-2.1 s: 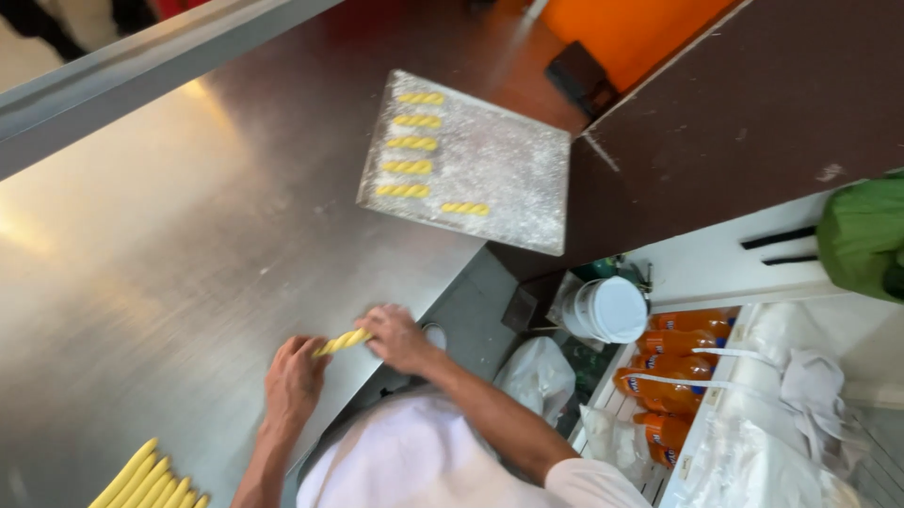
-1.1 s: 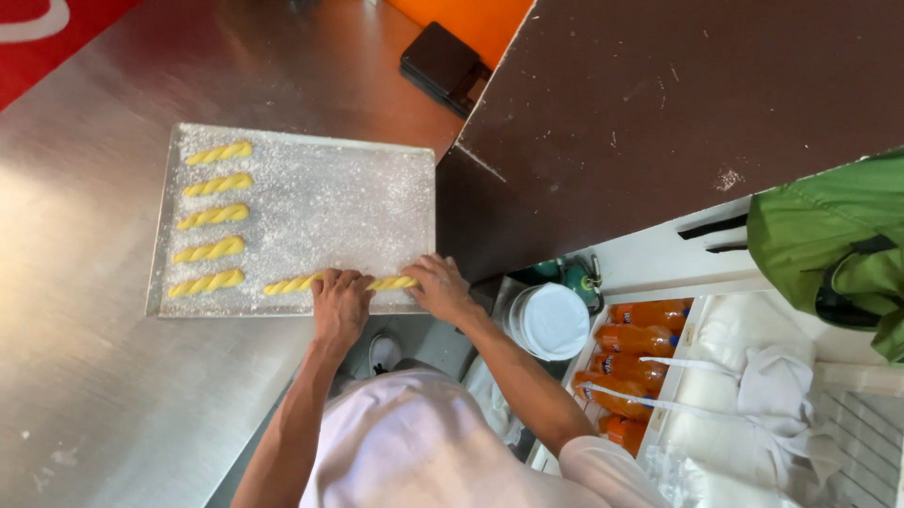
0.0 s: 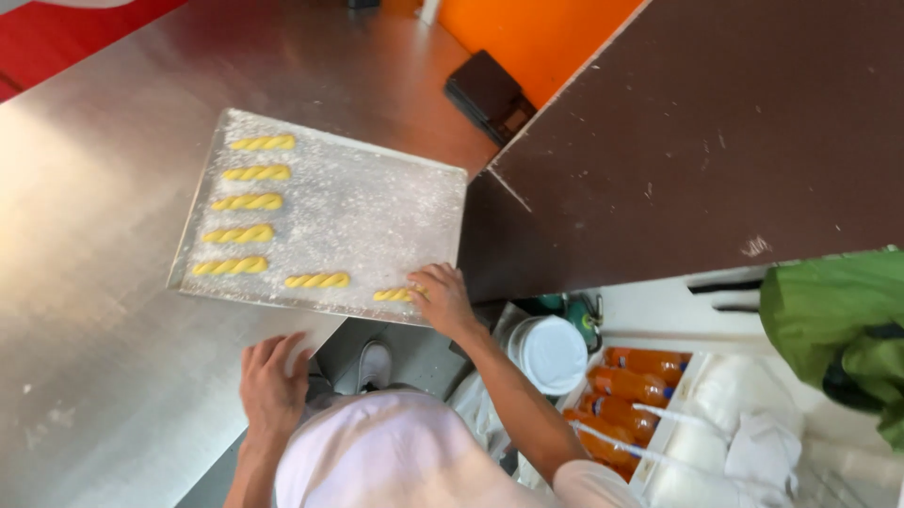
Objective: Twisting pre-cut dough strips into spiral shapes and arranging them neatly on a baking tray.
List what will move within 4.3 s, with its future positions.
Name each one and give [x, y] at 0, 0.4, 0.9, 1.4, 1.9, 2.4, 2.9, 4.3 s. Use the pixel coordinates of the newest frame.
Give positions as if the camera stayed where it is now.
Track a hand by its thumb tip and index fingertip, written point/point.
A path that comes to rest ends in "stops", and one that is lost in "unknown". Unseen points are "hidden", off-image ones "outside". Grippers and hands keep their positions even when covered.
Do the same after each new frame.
yellow dough strip: outside outside outside outside outside outside [116, 375] [74, 391]
left hand: [306, 351]/[302, 334] [263, 405]/[253, 392] [287, 315]/[287, 298] [205, 461]/[197, 450] outside outside outside outside
right hand: [408, 293]/[406, 277] [358, 280]/[352, 264] [459, 270]/[461, 254] [401, 276]/[398, 269] outside outside [34, 390]/[11, 364] outside

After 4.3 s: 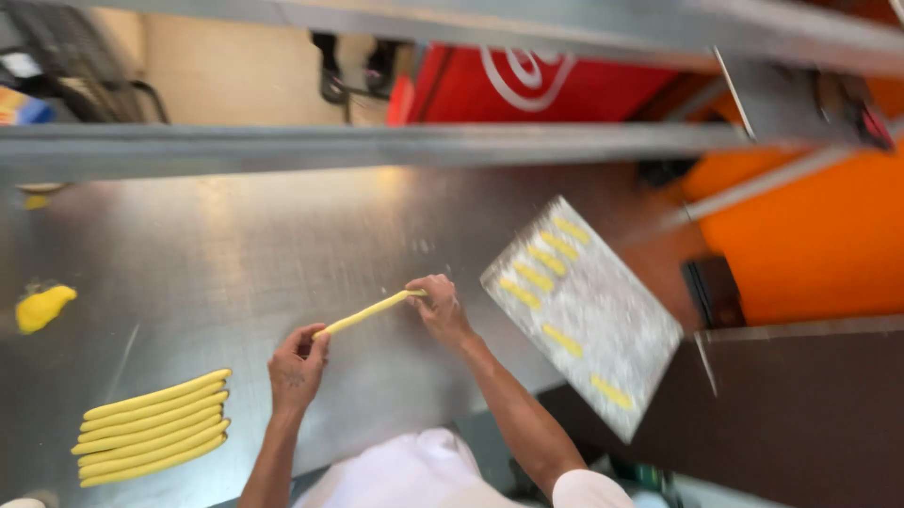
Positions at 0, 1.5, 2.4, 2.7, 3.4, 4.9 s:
yellow dough strip: [367, 312] [403, 370] [417, 398] [421, 403] [363, 402] [364, 384]
left hand: [325, 335]/[323, 329] [341, 395]/[343, 386] [439, 441]/[446, 429] [425, 415]/[426, 413] [344, 393]/[340, 380] [333, 384]/[330, 382]
right hand: [409, 300]/[407, 290] [438, 377]/[459, 348] [449, 432]/[446, 413] [459, 419]/[458, 400] [362, 413]/[368, 393] [391, 394]/[386, 386]

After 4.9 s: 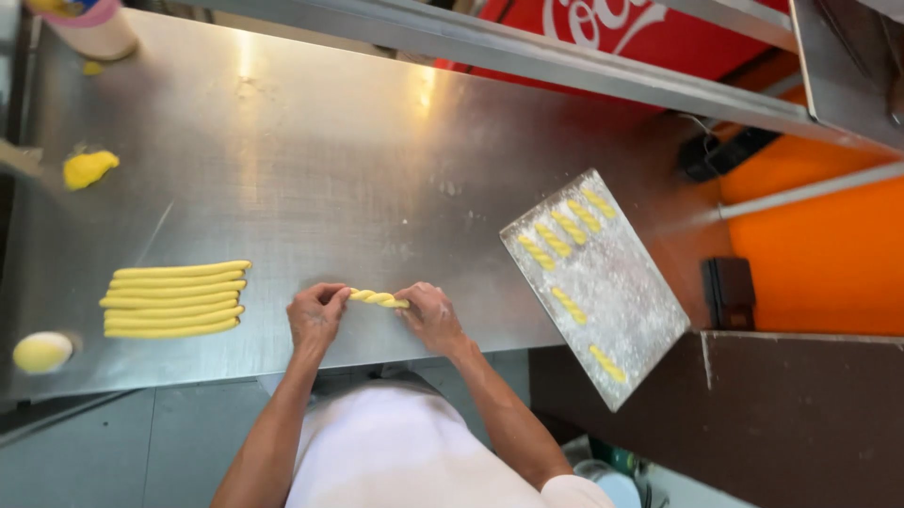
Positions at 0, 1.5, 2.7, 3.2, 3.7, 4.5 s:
yellow dough strip: [376, 298] [362, 303] [365, 301] [388, 293] [396, 296] [396, 298]
left hand: [347, 290]/[344, 289] [314, 306]/[321, 287] [338, 296]/[343, 293] [359, 296]/[363, 291] [375, 321]/[367, 292] [372, 309]/[371, 302]
right hand: [400, 310]/[396, 301] [420, 294]/[424, 293] [378, 312]/[377, 300] [410, 301]/[404, 290] [415, 327]/[421, 295] [413, 322]/[422, 285]

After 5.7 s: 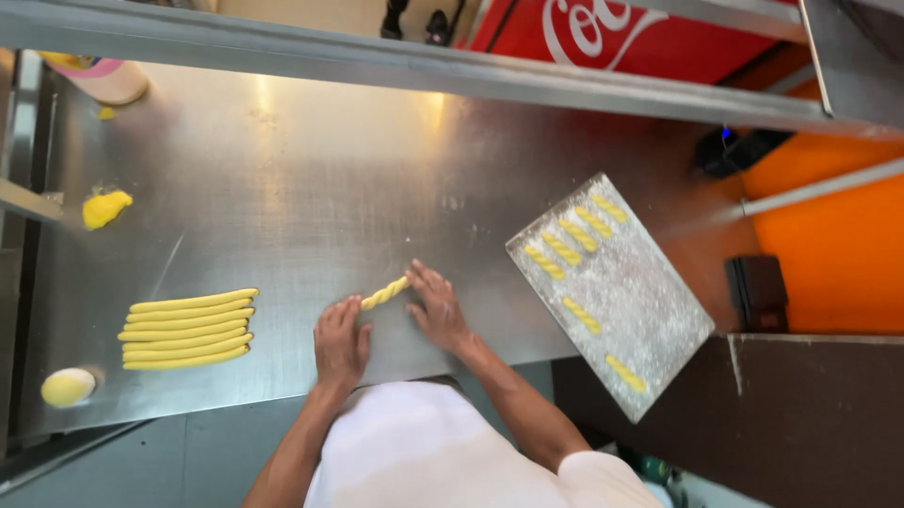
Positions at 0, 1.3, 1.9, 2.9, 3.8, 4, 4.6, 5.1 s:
yellow dough strip: [384, 294] [415, 327] [411, 326] [609, 300] [605, 300] stops
left hand: [370, 326]/[360, 300] [386, 333]/[397, 318] [392, 334]/[401, 312] [609, 294]/[612, 289] [597, 290]/[602, 286] [599, 288]/[604, 285] [546, 303]/[559, 293] [319, 374]/[326, 361]
right hand: [411, 309]/[406, 272] [438, 343]/[437, 318] [438, 351]/[443, 322] [627, 316]/[631, 303] [630, 318]/[632, 307] [629, 318]/[631, 307] [610, 323]/[603, 314] [362, 363]/[361, 356]

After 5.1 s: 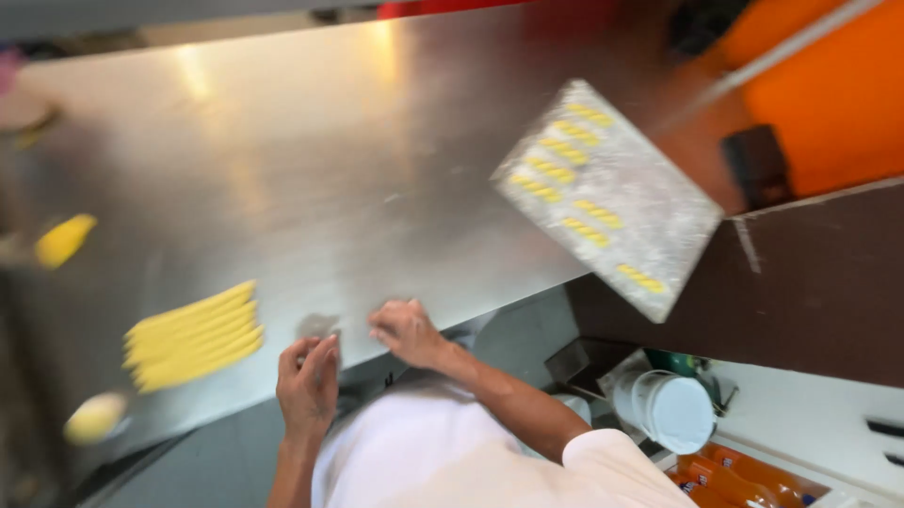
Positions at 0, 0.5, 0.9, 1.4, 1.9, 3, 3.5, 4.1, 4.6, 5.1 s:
yellow dough strip: [202, 367] [174, 386] [269, 319] [381, 241] [388, 286] [381, 225] [381, 253] [391, 277] [424, 293] [451, 299]
left hand: [330, 353]/[333, 339] [117, 476]/[112, 456] [258, 348]/[269, 325] [379, 251]/[369, 242] [358, 300]/[357, 292] [341, 268]/[336, 257] [340, 278]/[339, 268] [341, 307]/[340, 298] [360, 343]/[362, 332] [487, 324]/[490, 319]
right hand: [372, 333]/[369, 326] [216, 369]/[239, 368] [294, 299]/[295, 286] [388, 194]/[386, 179] [419, 278]/[431, 241] [414, 169]/[405, 146] [404, 218]/[405, 188] [435, 243]/[452, 210] [496, 292]/[489, 285] [495, 317]/[490, 309]

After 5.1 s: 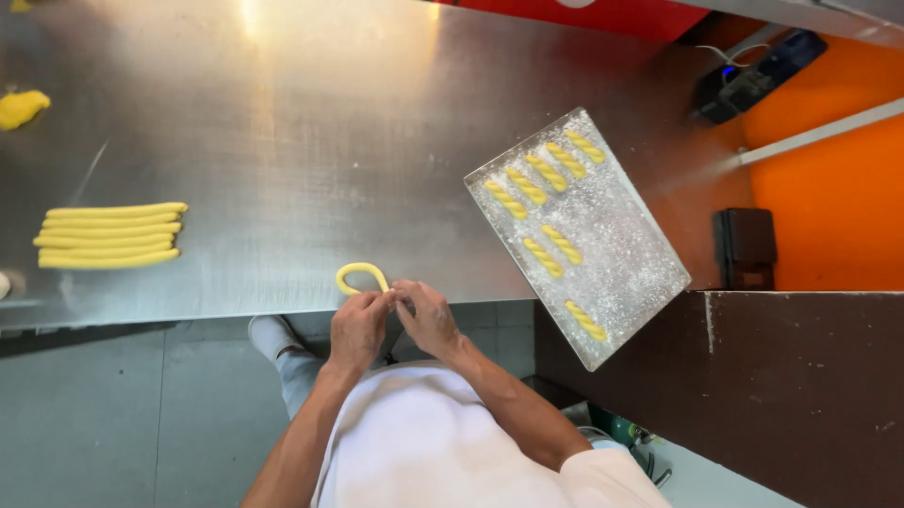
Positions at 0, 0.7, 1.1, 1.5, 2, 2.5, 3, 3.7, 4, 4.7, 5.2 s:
yellow dough strip: [356, 268] [300, 265] [285, 262] [337, 252] [349, 248] [338, 249] [330, 250] [324, 245] stops
left hand: [389, 305]/[393, 301] [300, 261]/[304, 260] [252, 233]/[250, 234] [301, 245]/[300, 248] [317, 245]/[316, 249] [306, 244]/[303, 245] [294, 239]/[293, 247] [263, 231]/[270, 238] [271, 262]/[285, 246] [264, 253]/[284, 231] [279, 260]/[286, 229]
right hand: [398, 301]/[393, 289] [311, 296]/[334, 264] [290, 278]/[315, 260] [367, 262]/[371, 242] [377, 252]/[366, 237] [363, 255]/[357, 250] [401, 276]/[394, 264] [394, 257]/[391, 256] [383, 262]/[382, 258] [356, 278]/[359, 273] [312, 276]/[336, 256]

